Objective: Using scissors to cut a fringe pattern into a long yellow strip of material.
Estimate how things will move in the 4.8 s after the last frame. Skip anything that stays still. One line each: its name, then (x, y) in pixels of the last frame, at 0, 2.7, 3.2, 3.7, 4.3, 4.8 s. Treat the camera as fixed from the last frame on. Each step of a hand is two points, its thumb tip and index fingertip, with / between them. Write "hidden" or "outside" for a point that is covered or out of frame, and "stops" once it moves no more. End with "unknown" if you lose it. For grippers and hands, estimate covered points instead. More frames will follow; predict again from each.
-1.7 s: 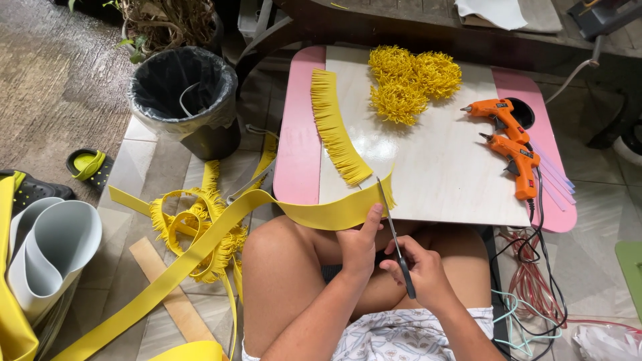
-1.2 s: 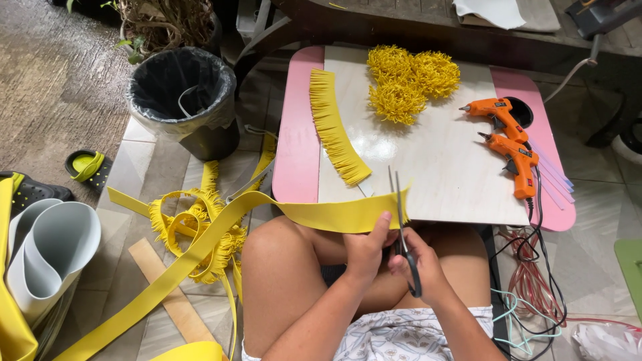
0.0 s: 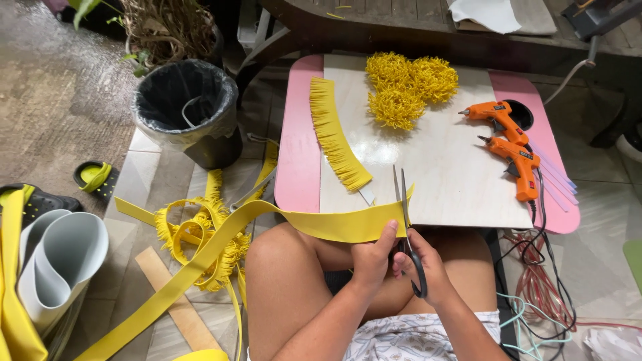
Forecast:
black-handled scissors: (408, 235) hidden hidden (421, 310) (445, 310) (410, 242)
long yellow foam strip: (246, 214) (301, 246) (375, 250) outside outside (332, 266)
left hand: (392, 225)/(390, 229) (225, 287)/(250, 269) (418, 220)/(413, 209) (393, 340)/(408, 331) outside/(418, 302) (396, 237)/(395, 237)

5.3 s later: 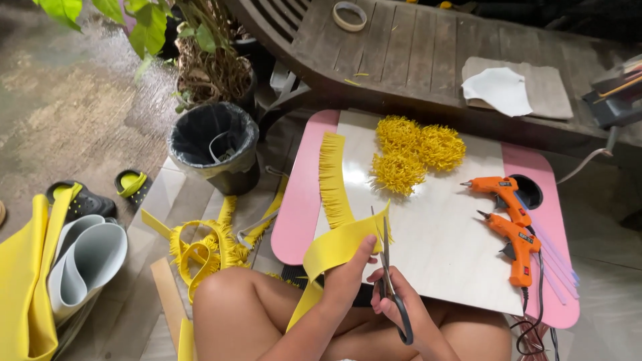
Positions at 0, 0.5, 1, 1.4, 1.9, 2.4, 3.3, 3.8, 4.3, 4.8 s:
black-handled scissors: (388, 278) (383, 275) (379, 279) (379, 282) (377, 286) (376, 285) stops
left hand: (371, 240)/(369, 240) (369, 238)/(366, 236) (361, 244)/(361, 238) (360, 245)/(359, 240) (358, 246)/(357, 240) (357, 246)/(355, 242) stops
right hand: (381, 297)/(369, 277) (374, 292)/(368, 281) (366, 301)/(368, 292) (369, 303)/(365, 287) (367, 308)/(363, 290) (367, 307)/(363, 292) (365, 305)/(364, 295) (363, 307)/(365, 297) stops

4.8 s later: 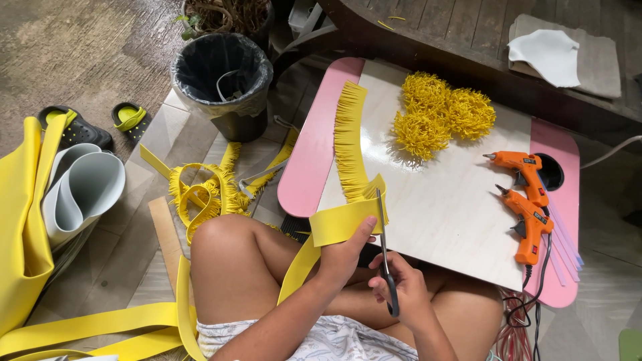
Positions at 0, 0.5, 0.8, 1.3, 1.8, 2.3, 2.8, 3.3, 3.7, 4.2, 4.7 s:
black-handled scissors: (384, 254) (384, 253) (384, 259) (386, 262) (384, 261) (385, 268) (390, 297) (386, 326) (384, 330) (396, 245) (412, 246)
long yellow foam strip: (317, 233) (317, 233) (317, 233) (317, 233) (316, 235) (316, 246) (296, 278) (287, 300) (291, 297) (258, 235) (292, 235)
left hand: (371, 222)/(368, 217) (370, 223)/(367, 216) (370, 223)/(367, 216) (366, 223)/(362, 217) (368, 226)/(365, 219) (370, 236)/(367, 228) (374, 273)/(370, 259) (372, 302)/(370, 288) (371, 298)/(368, 287) (387, 214)/(380, 204) (407, 231)/(401, 227)
right hand: (368, 280)/(373, 268) (367, 279)/(373, 267) (368, 285)/(370, 263) (378, 286)/(371, 263) (373, 288)/(370, 269) (369, 296)/(375, 283) (369, 325)/(378, 308) (362, 360)/(373, 328) outside/(368, 323) (378, 274)/(379, 256) (415, 276)/(384, 234)

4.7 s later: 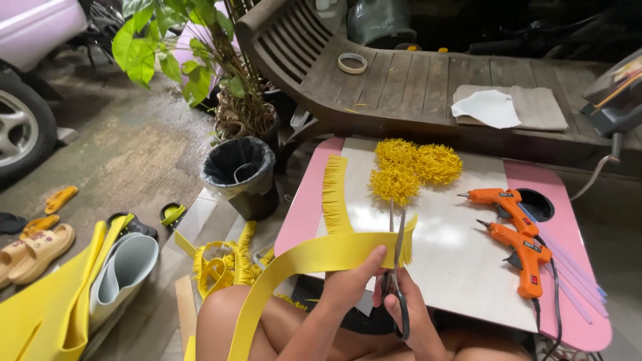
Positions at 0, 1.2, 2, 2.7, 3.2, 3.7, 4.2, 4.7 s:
black-handled scissors: (394, 273) (397, 266) (434, 263) (425, 264) (397, 277) (378, 270) (380, 273) (381, 278)
long yellow foam strip: (281, 267) (311, 279) (255, 241) (224, 227) (238, 284) (245, 267) (250, 269) (251, 274)
left hand: (378, 253)/(377, 253) (385, 254)/(382, 251) (171, 259)/(181, 250) (174, 260)/(166, 250) (244, 271)/(264, 253) (340, 274)/(344, 260) (356, 262)/(358, 258) (358, 257)/(360, 255)
right hand: (392, 295)/(374, 269) (387, 286)/(377, 271) (421, 279)/(407, 267) (406, 277)/(401, 268) (383, 287)/(382, 278) (365, 286)/(367, 280) (365, 290)/(365, 278) (373, 296)/(364, 283)

